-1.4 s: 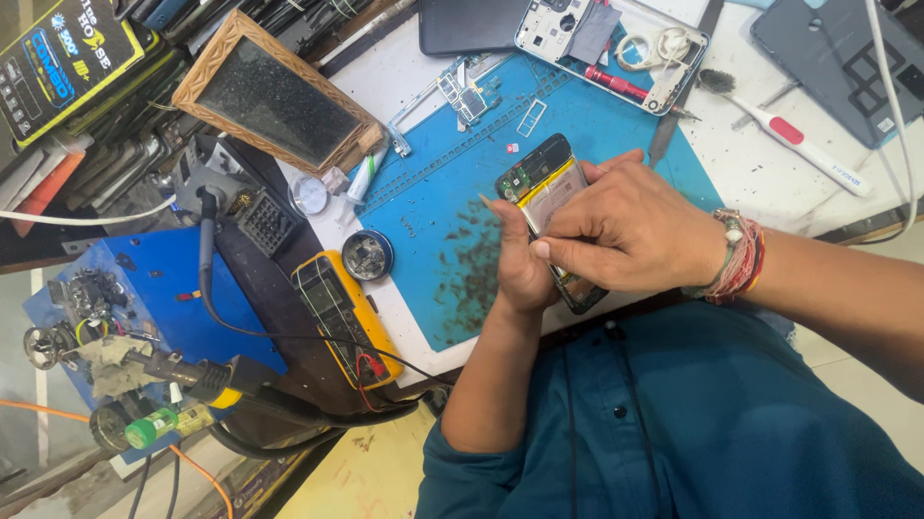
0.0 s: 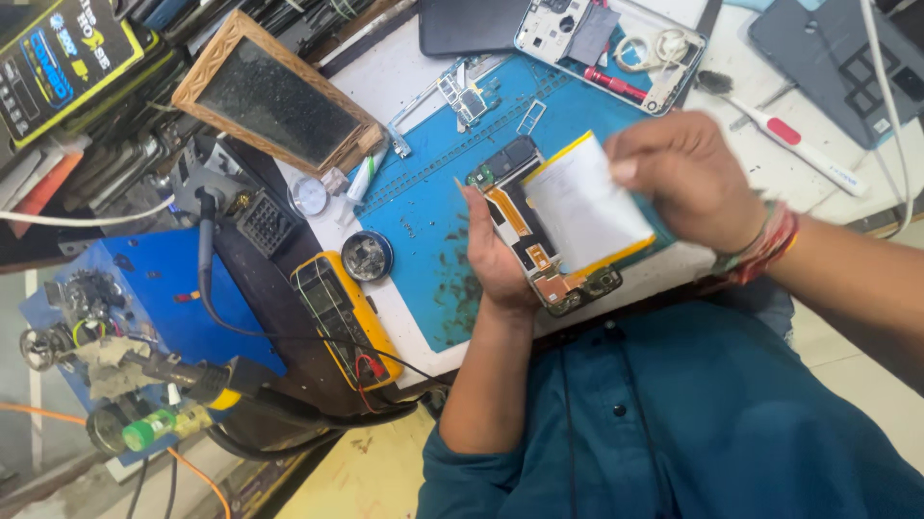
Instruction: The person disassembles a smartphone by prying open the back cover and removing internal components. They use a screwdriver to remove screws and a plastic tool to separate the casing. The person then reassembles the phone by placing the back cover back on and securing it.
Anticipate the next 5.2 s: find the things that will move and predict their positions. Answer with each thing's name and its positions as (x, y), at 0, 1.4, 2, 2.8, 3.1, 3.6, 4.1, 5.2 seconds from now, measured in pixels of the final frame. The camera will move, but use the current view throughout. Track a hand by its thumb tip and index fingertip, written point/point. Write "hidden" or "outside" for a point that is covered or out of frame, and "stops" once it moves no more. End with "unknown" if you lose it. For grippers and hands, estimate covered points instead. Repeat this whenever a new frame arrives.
opened black smartphone body: (541, 228) (582, 216) (540, 212) (535, 215) (535, 215) (547, 216) (550, 217) (535, 227)
silver phone battery with yellow edges: (588, 206) hidden hidden hidden hidden hidden hidden (600, 1)
left hand: (466, 183)/(539, 160) (396, 258)/(537, 206) (467, 219)/(549, 154) (471, 233)/(542, 157) (466, 228)/(533, 159) (473, 217)/(546, 157) (470, 205)/(555, 161) (606, 239)/(536, 177)
right hand: (627, 179)/(624, 199) (592, 143)/(574, 124) (551, 234)/(547, 217) (533, 241)/(546, 239) (551, 234)/(536, 205) (548, 243)/(544, 216) (571, 252)/(575, 241) (667, 267)/(648, 229)

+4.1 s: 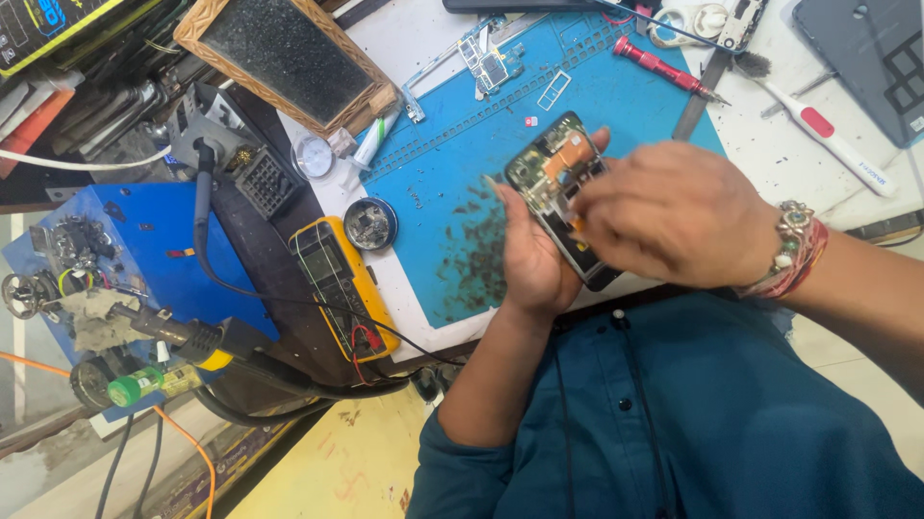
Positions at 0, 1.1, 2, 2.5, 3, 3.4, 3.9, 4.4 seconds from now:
opened black smartphone body: (573, 200) (554, 210) (494, 255) stops
replacement display with orange flex cable: hidden hidden hidden (342, 281) (437, 238) (601, 95) (585, 143) (508, 176)
clear bubble wrap sleeve: hidden hidden hidden (306, 307) (402, 246) (517, 132) (491, 102) (491, 102)
left hand: (490, 183)/(582, 141) (629, 226)/(561, 157) unknown
right hand: (596, 237)/(602, 226) (704, 258)/(681, 217) (381, 197)/(344, 148) unknown

